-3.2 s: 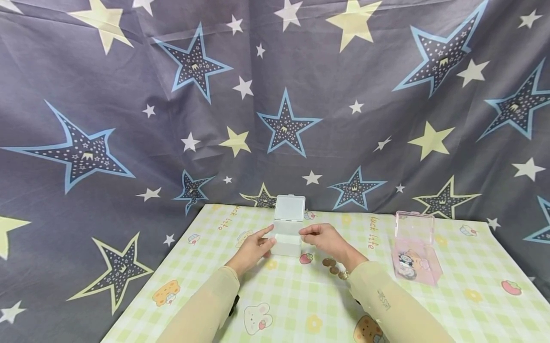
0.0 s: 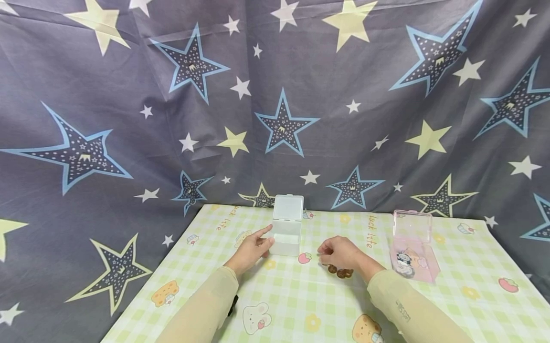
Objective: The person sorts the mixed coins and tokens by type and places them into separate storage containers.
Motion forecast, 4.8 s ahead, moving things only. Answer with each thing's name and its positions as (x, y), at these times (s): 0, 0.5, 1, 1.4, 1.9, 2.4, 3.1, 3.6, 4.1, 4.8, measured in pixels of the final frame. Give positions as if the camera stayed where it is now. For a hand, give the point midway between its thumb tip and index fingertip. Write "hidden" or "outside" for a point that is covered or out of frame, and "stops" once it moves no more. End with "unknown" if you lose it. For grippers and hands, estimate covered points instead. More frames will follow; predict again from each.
gold coin: (324, 264) (323, 264) (323, 263) (324, 262) (325, 261) (324, 261) (317, 251) (296, 238) (289, 239) (289, 239)
right hand: (312, 256) (316, 258) (319, 260) (319, 260) (319, 259) (318, 261) (310, 248) (290, 233) (284, 235) (284, 235)

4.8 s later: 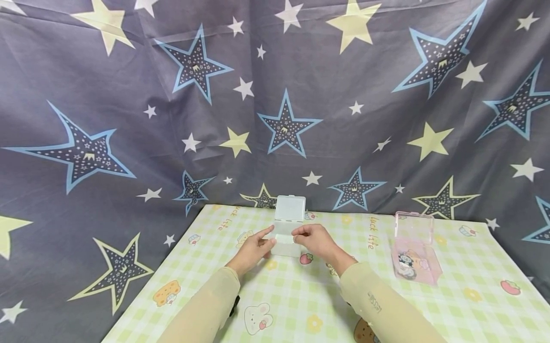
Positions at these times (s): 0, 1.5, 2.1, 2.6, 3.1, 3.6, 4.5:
right hand: (286, 235) (314, 240) (322, 259) (322, 264) stops

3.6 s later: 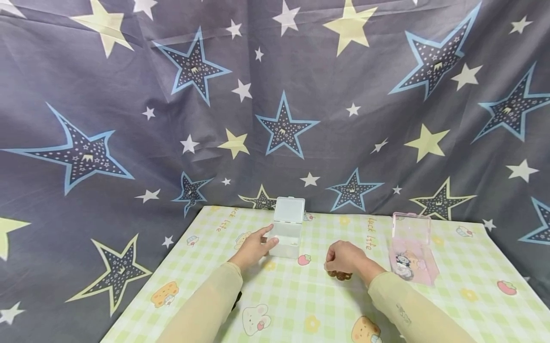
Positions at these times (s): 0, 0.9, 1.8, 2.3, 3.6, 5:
gold coin: (327, 266) (326, 265) (322, 262) (321, 263) (319, 248) (313, 244)
right hand: (322, 265) (321, 264) (317, 263) (315, 264) (312, 245) (306, 241)

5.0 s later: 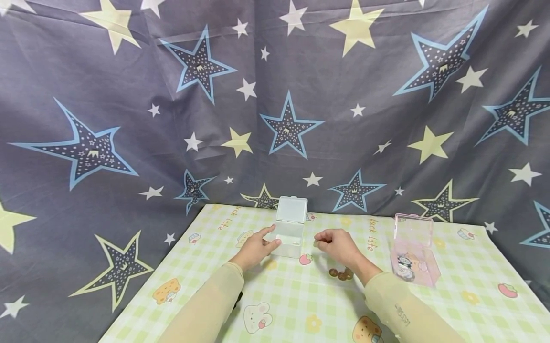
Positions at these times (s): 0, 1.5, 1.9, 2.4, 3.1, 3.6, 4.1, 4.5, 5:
gold coin: (315, 244) (297, 237) (294, 237) hidden hidden hidden hidden hidden hidden
right hand: (309, 240) (291, 233) (287, 234) (290, 235) (323, 262) (326, 270) (325, 270) stops

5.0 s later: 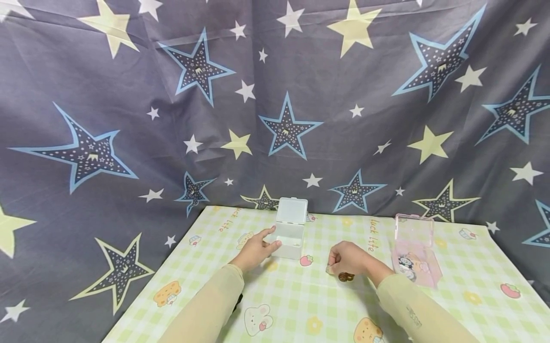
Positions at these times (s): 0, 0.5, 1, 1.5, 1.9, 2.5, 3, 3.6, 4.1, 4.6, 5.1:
gold coin: (329, 270) (328, 259) (327, 253) (324, 250) (322, 247) (320, 246) (315, 244) (308, 240) (304, 235) (301, 236) hidden
right hand: (324, 267) (320, 256) (319, 249) (317, 246) (316, 244) (313, 243) (309, 241) (302, 236) (298, 232) (294, 233) (317, 246)

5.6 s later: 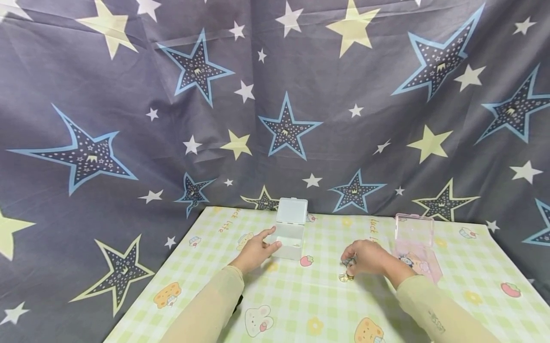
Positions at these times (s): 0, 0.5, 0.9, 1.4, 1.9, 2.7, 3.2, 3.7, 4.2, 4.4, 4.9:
gold coin: (350, 272) (348, 271) (341, 254) (335, 243) (325, 241) (310, 239) (305, 238) (300, 237) (294, 239) (294, 239) hidden
right hand: (338, 267) (342, 272) (334, 252) (328, 239) (320, 238) (305, 235) (300, 234) (295, 234) (289, 236) stops

